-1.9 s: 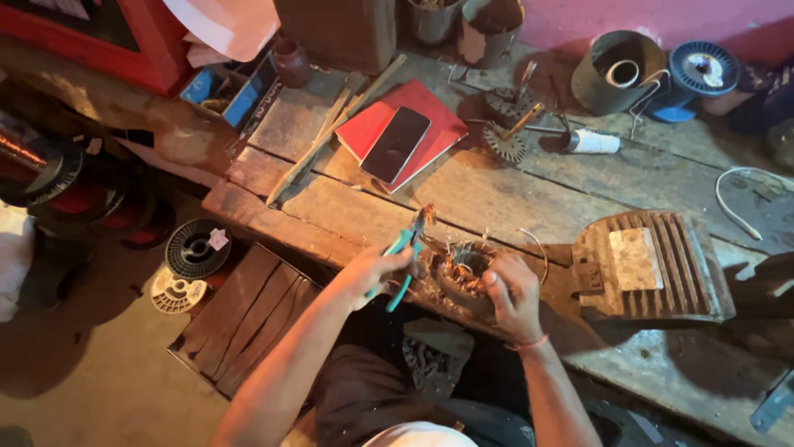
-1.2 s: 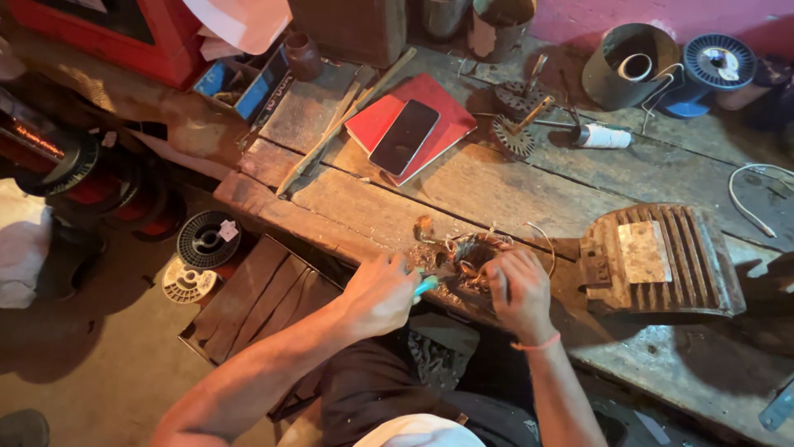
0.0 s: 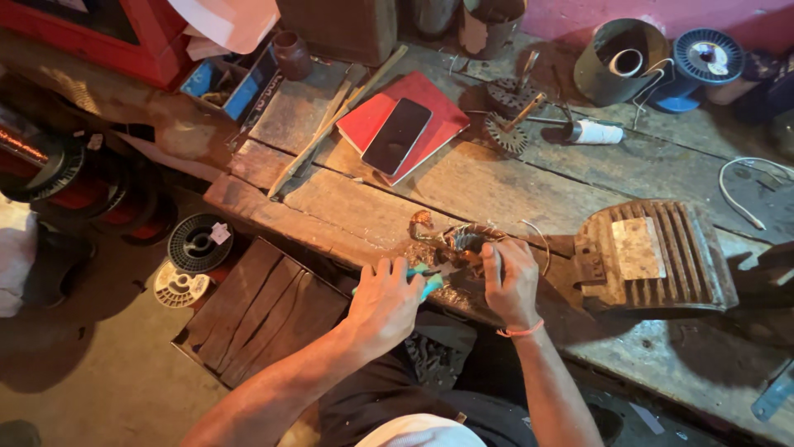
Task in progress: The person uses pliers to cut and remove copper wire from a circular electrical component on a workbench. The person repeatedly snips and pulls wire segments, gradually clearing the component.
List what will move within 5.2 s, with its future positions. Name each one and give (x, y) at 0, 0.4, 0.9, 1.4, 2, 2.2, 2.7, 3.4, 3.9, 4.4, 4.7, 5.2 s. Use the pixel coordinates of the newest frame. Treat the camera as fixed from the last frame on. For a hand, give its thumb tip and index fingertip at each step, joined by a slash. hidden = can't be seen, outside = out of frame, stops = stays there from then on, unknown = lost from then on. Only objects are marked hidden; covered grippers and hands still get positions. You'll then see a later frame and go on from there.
teal-handled pliers: (428, 278) (422, 250) (404, 284) (415, 265) (414, 268) (414, 274) (419, 261) (421, 261) (390, 242) (340, 222) (336, 232) (405, 266)
curved bundle of copper wire: (421, 225) (421, 225) (421, 225) (421, 225) (418, 223) (415, 226) (410, 226) (410, 226) (397, 222) (344, 206) (340, 197) (340, 197)
left hand: (409, 304)/(412, 288) (416, 257)/(427, 267) (400, 311)/(392, 295) (405, 290)/(403, 271) (422, 282)/(409, 293) (420, 282)/(418, 295) (403, 286)/(405, 272) (406, 286)/(403, 272) (397, 259)/(386, 247) (339, 237)/(334, 225) (328, 250)/(327, 241) (401, 291)/(396, 276)

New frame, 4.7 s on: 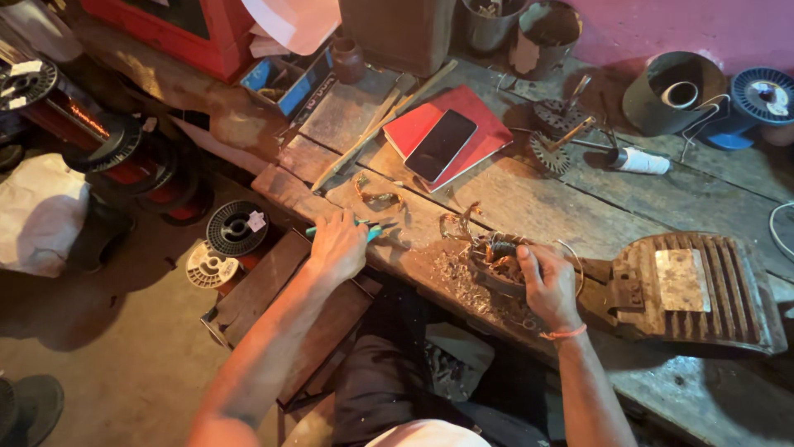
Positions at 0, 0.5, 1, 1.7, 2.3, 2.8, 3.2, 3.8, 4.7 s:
teal-handled pliers: (367, 230) (434, 271) (449, 270) (443, 276) (436, 274) (435, 276) (434, 278) (449, 261) (437, 265)
left hand: (358, 247)/(357, 238) (427, 295)/(424, 280) (441, 287)/(439, 269) (447, 301)/(438, 294) (438, 292)/(429, 278) (439, 298)/(428, 283) (431, 306)/(425, 286) (454, 278)/(443, 266) (444, 280)/(431, 271)
right hand: (521, 250)/(519, 254) (522, 256)/(523, 266) (523, 257)/(521, 266) (526, 255)/(520, 268) (530, 244)/(518, 263) (520, 250)/(514, 261) (511, 263)/(512, 269) (541, 229)/(531, 242) (524, 226)/(518, 237)

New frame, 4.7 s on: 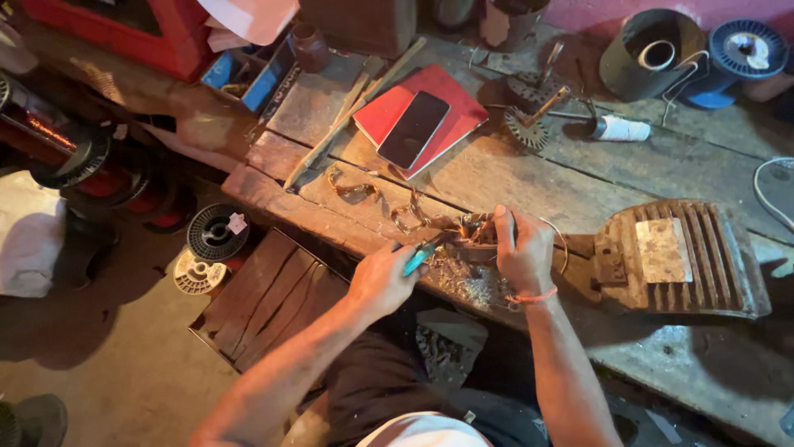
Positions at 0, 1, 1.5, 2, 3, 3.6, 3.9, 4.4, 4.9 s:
teal-handled pliers: (418, 256) (426, 277) (425, 323) (422, 299) (423, 313) (423, 315) (416, 309) (413, 285) (427, 274)
circular motor stator with copper windings: (481, 240) (481, 244) (476, 237) (480, 241) (480, 247) (476, 255) (479, 255) (483, 249) (480, 245)
left hand: (427, 270)/(413, 262) (432, 301)/(418, 299) (438, 337)/(426, 326) (432, 322)/(431, 320) (437, 332)/(429, 331) (435, 337)/(423, 332) (426, 331)/(415, 317) (419, 309)/(412, 282) (432, 290)/(419, 274)
right hand: (501, 208)/(497, 219) (488, 257)/(489, 264) (488, 241)/(490, 251) (473, 256)/(466, 239) (460, 266)/(463, 244) (442, 224)/(448, 218) (419, 236)/(416, 239) (470, 267)/(470, 251) (465, 285)/(481, 262)

